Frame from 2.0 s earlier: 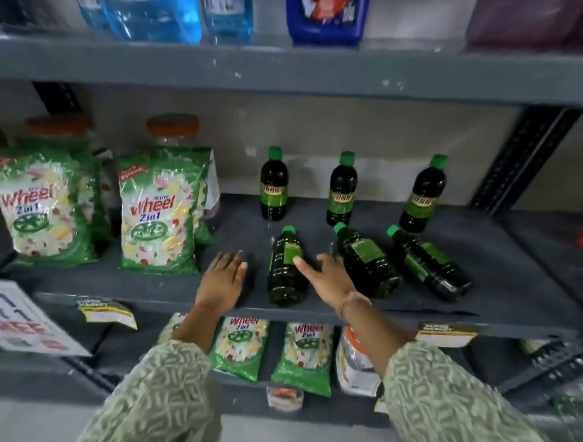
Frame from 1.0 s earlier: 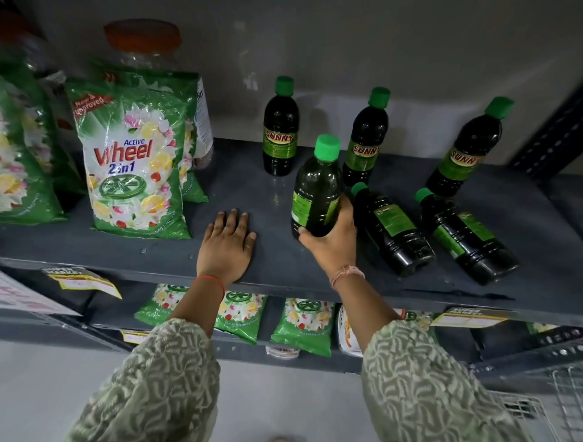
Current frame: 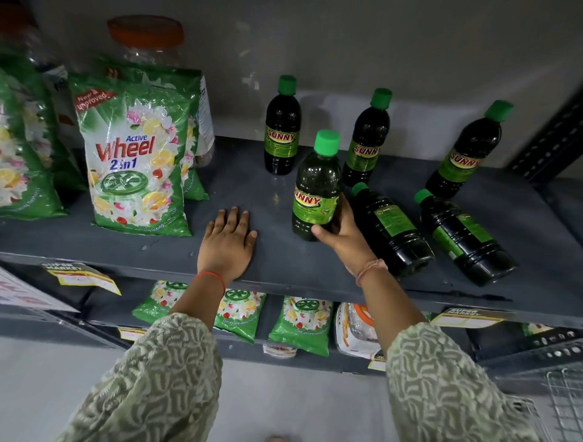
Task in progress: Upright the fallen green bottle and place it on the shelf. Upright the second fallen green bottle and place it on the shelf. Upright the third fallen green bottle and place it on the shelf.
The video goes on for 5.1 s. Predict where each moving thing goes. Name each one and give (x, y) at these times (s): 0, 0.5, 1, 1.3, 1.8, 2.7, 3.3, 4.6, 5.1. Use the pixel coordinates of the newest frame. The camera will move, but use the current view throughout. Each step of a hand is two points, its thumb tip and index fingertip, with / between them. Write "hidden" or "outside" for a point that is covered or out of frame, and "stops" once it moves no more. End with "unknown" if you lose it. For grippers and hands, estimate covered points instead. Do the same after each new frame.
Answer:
dark green Sunny bottle: (317, 189) (314, 189) (313, 217) (313, 224) stops
dark green Sunny bottle: (393, 230) (393, 230) (393, 230) (393, 230) (384, 201) (392, 207) (389, 204) (393, 237) (393, 237)
dark green Sunny bottle: (466, 239) (466, 239) (466, 239) (466, 239) (466, 239) (466, 239) (466, 239) (466, 239) (467, 206)
left hand: (252, 229)/(244, 207) (253, 228)/(244, 206) (255, 233)/(251, 211) (255, 233)/(251, 211) (263, 233)/(251, 210) (263, 234)/(250, 211) (263, 234)/(251, 211) (263, 241)/(254, 218) (265, 244)/(256, 219)
right hand: (303, 230)/(328, 197) (292, 233)/(325, 198) (299, 264)/(324, 240) (296, 277)/(329, 240) (364, 220)/(401, 215) (364, 246)/(398, 210) (361, 248)/(406, 207) (397, 268)/(461, 231) (437, 227)/(482, 226)

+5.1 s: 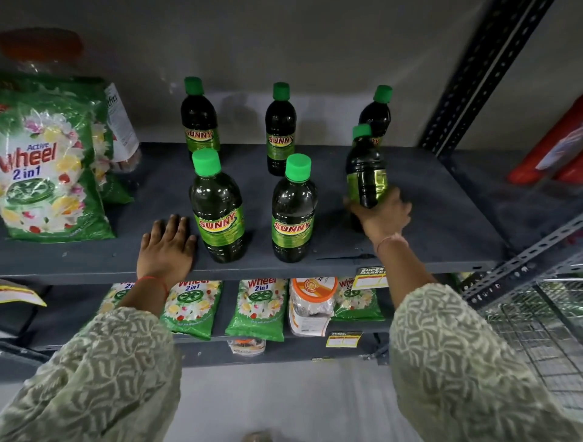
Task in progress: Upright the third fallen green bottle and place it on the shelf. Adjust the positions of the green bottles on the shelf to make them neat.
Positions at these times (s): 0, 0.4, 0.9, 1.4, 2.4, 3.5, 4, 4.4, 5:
dark green Sunny bottle: (217, 209) (217, 209) (217, 209) (217, 209) (217, 209) (217, 209) (217, 209) (217, 209) (175, 210)
dark green Sunny bottle: (366, 179) (363, 174) (361, 179) (361, 179) (364, 201) (394, 209) (407, 211) (412, 209) (412, 209)
left hand: (192, 236)/(182, 215) (190, 237)/(183, 215) (190, 238)/(183, 216) (191, 236)/(183, 214) (194, 234)/(187, 213) (303, 257)/(282, 235) (307, 257)/(285, 231) (247, 255)/(177, 237) (206, 252)/(174, 237)
right hand: (344, 201)/(383, 195) (334, 210)/(366, 190) (348, 220)/(369, 190) (347, 219)/(370, 194) (337, 240)/(365, 222) (366, 250)/(393, 228) (375, 254)/(418, 226) (280, 269)/(316, 219) (267, 254)/(302, 224)

